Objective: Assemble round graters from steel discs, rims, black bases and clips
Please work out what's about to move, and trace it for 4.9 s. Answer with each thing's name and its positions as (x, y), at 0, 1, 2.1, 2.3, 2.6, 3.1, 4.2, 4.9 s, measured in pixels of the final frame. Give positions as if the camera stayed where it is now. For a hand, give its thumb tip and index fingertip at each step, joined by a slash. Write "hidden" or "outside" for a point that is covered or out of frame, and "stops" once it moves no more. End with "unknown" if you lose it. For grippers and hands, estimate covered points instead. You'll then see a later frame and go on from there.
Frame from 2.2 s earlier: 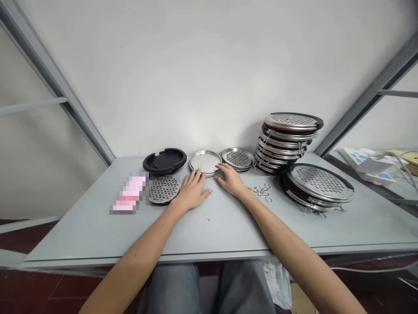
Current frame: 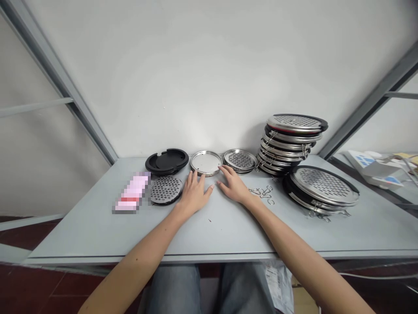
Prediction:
shallow round steel rim tray: (206, 162) (207, 162) (219, 185) (220, 189) (222, 190) (220, 193) stops
left hand: (212, 186)/(204, 174) (215, 191)/(206, 174) (200, 181)/(209, 173) (205, 182)/(212, 177) (212, 187)/(216, 181) (216, 191)/(214, 181) (223, 209)/(214, 181) (223, 209)/(215, 184)
right hand: (219, 182)/(217, 166) (220, 164)/(215, 163) (234, 202)/(228, 199) (229, 196)/(224, 194) (227, 181)/(224, 174) (226, 181)/(223, 180) stops

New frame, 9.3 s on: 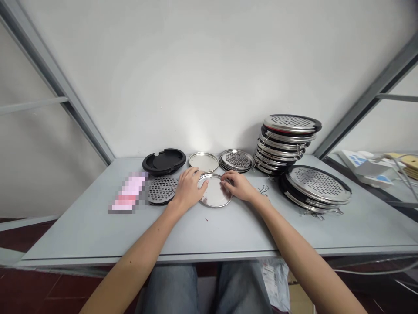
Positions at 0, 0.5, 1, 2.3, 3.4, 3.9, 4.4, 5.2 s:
perforated steel grater disc: (163, 188) (164, 187) (165, 187) (213, 180) (215, 177) (214, 182) (213, 185) (214, 190)
left hand: (205, 179)/(204, 172) (180, 184)/(153, 166) (181, 188)/(158, 166) (221, 197)/(214, 158) (211, 191)/(206, 166) (216, 199)/(208, 167) (216, 201)/(205, 167) (216, 205)/(210, 177)
right hand: (223, 182)/(221, 182) (223, 182)/(221, 182) (223, 182)/(221, 183) (224, 174)/(221, 170) (228, 171)/(228, 169) (225, 175)/(224, 171) stops

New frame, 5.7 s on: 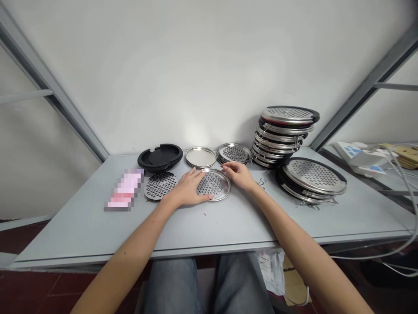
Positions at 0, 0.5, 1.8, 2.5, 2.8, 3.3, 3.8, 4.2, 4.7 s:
left hand: (213, 198)/(208, 171) (212, 196)/(207, 171) (215, 194)/(210, 171) (201, 178)/(205, 172) (201, 180)/(205, 175) (203, 183)/(205, 173) (201, 184)/(205, 173) (206, 201)/(208, 172) (212, 203)/(210, 167)
right hand: (223, 167)/(220, 168) (222, 168)/(220, 169) (223, 169)/(220, 169) (223, 172)/(219, 171) (222, 173)/(218, 173) (223, 173)/(218, 174) (222, 172)/(219, 168) (219, 174)/(216, 169) (210, 189)/(208, 184)

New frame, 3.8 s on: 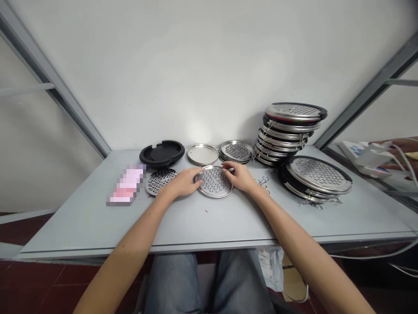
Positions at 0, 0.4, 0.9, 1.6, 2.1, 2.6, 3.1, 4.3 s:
left hand: (203, 181)/(207, 170) (208, 198)/(210, 169) (214, 200)/(212, 164) (213, 200)/(213, 165) (213, 198)/(213, 166) (212, 198)/(210, 166) (212, 197)/(211, 167) (212, 194)/(212, 167)
right hand: (224, 170)/(221, 165) (221, 172)/(218, 167) (211, 186)/(210, 182) (208, 188)/(210, 185) (209, 187)/(208, 178) stops

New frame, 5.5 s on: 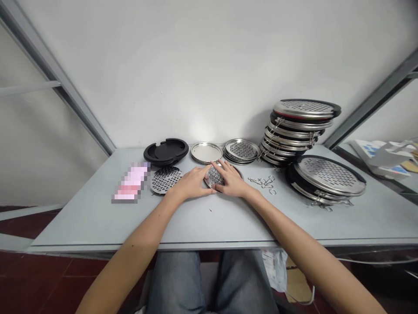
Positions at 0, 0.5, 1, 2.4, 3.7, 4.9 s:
right hand: (214, 186)/(211, 162) (213, 187)/(211, 164) (214, 187)/(213, 162) (234, 167)/(230, 164) (237, 166)/(230, 166) (241, 160)/(241, 160)

